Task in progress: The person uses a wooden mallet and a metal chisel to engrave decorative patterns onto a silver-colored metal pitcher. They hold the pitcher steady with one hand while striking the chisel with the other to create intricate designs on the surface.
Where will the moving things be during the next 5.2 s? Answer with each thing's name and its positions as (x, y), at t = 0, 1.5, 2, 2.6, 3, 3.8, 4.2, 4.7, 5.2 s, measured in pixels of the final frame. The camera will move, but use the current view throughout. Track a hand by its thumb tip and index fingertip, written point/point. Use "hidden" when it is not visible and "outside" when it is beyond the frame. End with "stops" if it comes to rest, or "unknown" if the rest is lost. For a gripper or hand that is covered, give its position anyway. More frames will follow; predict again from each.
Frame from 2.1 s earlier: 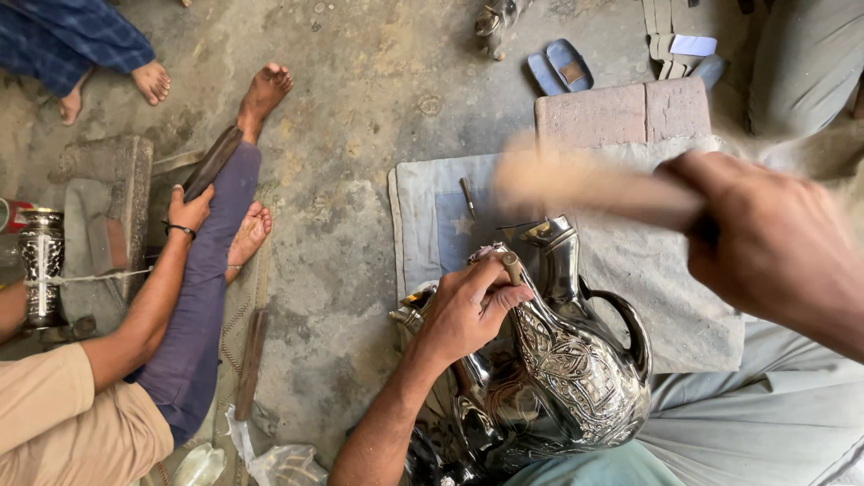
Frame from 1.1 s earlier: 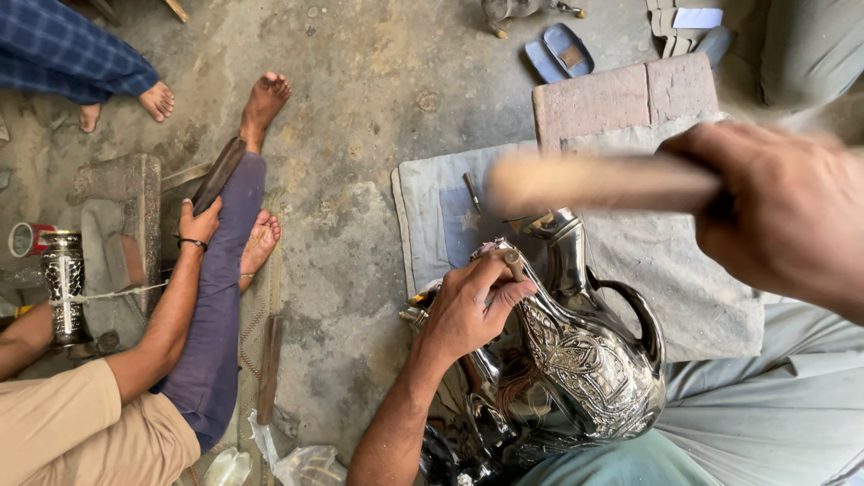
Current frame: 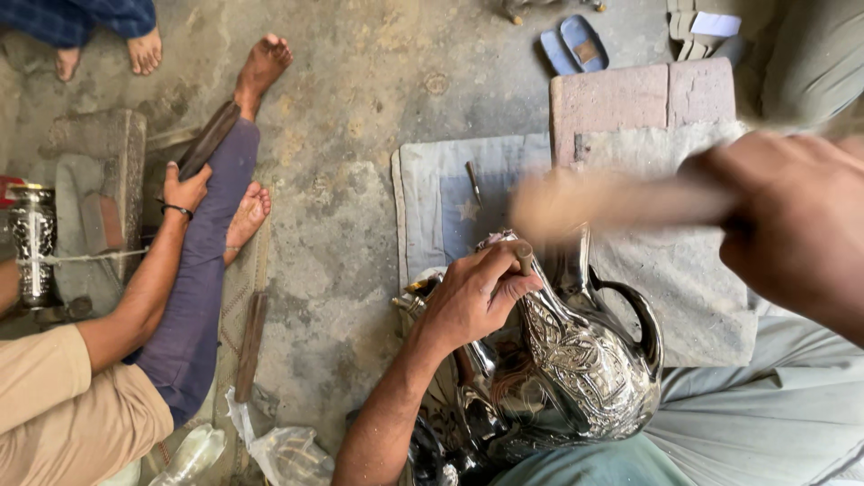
flat wooden mallet: (648, 203) (683, 177) (712, 200) (556, 133) (599, 167) (547, 105) (572, 159) (560, 165) (551, 172)
metal chisel: (525, 262) (534, 257) (480, 236) (508, 230) (507, 231) (504, 236) (512, 234) (508, 239) (504, 242)
left hand: (537, 281)/(528, 258) (544, 278)/(532, 259) (506, 255)/(494, 236) (527, 248)/(516, 236) (530, 249)/(517, 239) stops
right hand: (721, 208)/(707, 155) (740, 226)/(722, 179) (782, 240)/(770, 177) (678, 164)/(622, 117) (653, 156)/(596, 119) (647, 112)/(595, 78) (645, 123)/(591, 104) (623, 135)/(578, 121) (605, 141)/(582, 116)

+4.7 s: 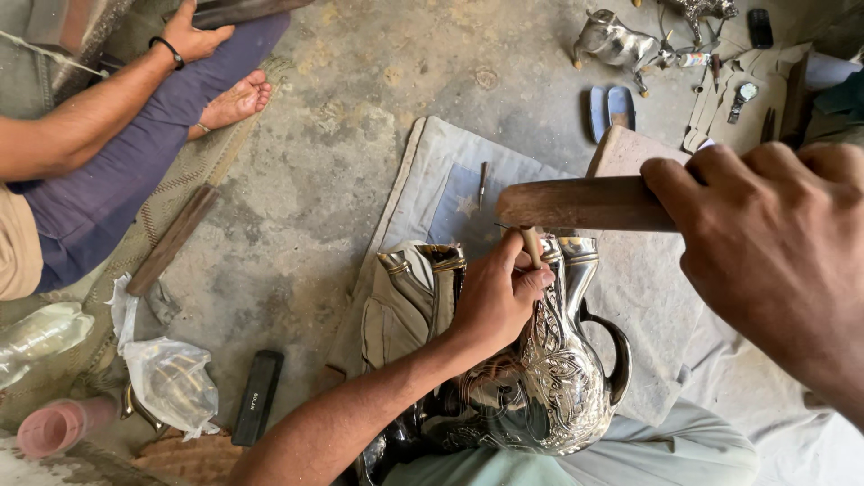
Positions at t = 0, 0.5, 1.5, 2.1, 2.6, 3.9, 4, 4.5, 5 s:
flat wooden mallet: (628, 204) (620, 206) (600, 196) (613, 198) (657, 222) (649, 252) (641, 243) (660, 228) (671, 254)
metal chisel: (533, 248) (527, 250) (527, 264) (540, 272) (522, 267) (538, 280) (536, 277) (544, 274) (555, 280)
left hand: (553, 271)/(538, 256) (550, 272)/(537, 257) (552, 287)/(538, 272) (559, 294)/(543, 284) (549, 280)/(538, 261) (552, 292)/(547, 290) (553, 292)/(547, 292) (563, 291)/(553, 291) (569, 293)/(559, 294)
right hand: (701, 203)/(663, 174) (688, 200)/(673, 171) (692, 219)/(659, 187) (709, 221)/(670, 189) (754, 247)/(718, 190) (717, 256)/(687, 208) (718, 257)/(690, 209) (732, 259)/(707, 214) (740, 271)/(720, 219)

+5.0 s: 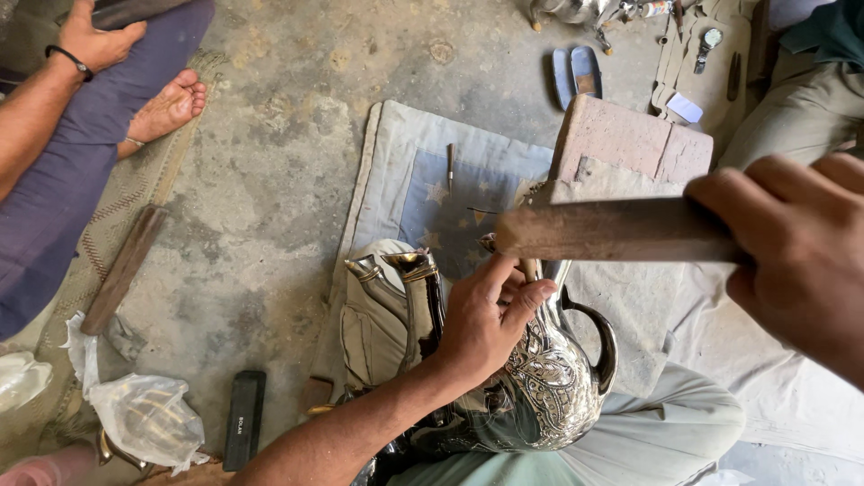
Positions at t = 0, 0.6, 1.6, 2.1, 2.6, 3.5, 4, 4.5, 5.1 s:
flat wooden mallet: (648, 229) (653, 249) (685, 256) (698, 250) (738, 211) (739, 235) (687, 277) (689, 282) (752, 229)
metal chisel: (531, 271) (538, 284) (556, 277) (557, 278) (562, 280) (567, 287) (572, 293) (568, 297) (576, 294)
left hand: (546, 284)/(536, 285) (554, 298)/(543, 295) (570, 298)/(551, 284) (573, 303)/(557, 286) (574, 307)/(562, 290) (577, 315)/(567, 299) (581, 317)/(566, 307) (580, 320)/(567, 309) (587, 324)/(570, 313)
right hand: (721, 241)/(696, 188) (739, 260)/(712, 212) (769, 274)/(743, 224) (756, 282)/(751, 225) (762, 298)/(749, 244) (763, 305)/(735, 257) (768, 309)/(748, 261) (766, 307)/(744, 261) (770, 315)/(746, 267)

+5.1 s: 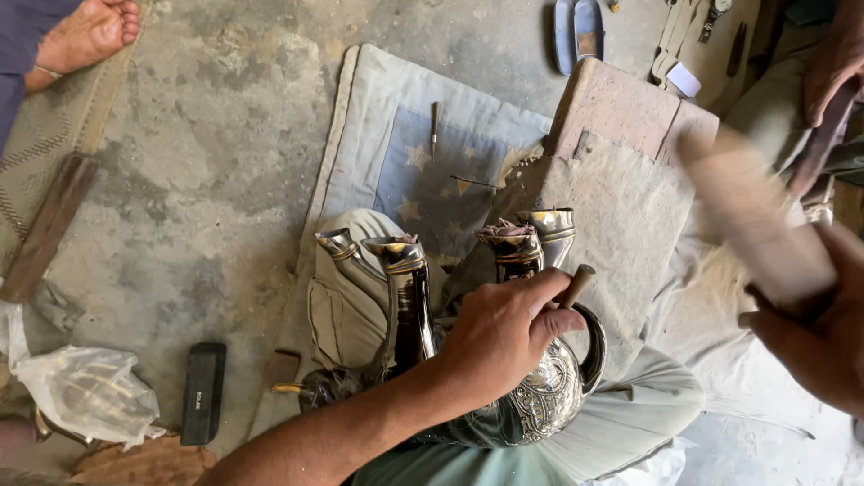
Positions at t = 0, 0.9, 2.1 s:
flat wooden mallet: (759, 223) (788, 236) (669, 386)
metal chisel: (575, 288) (586, 298) (591, 300)
left hand: (585, 322)/(566, 307) (586, 328)/(576, 312) (582, 341)/(581, 306)
right hand: (762, 312)/(746, 261) (755, 312)/(738, 281) (631, 418)/(646, 417)

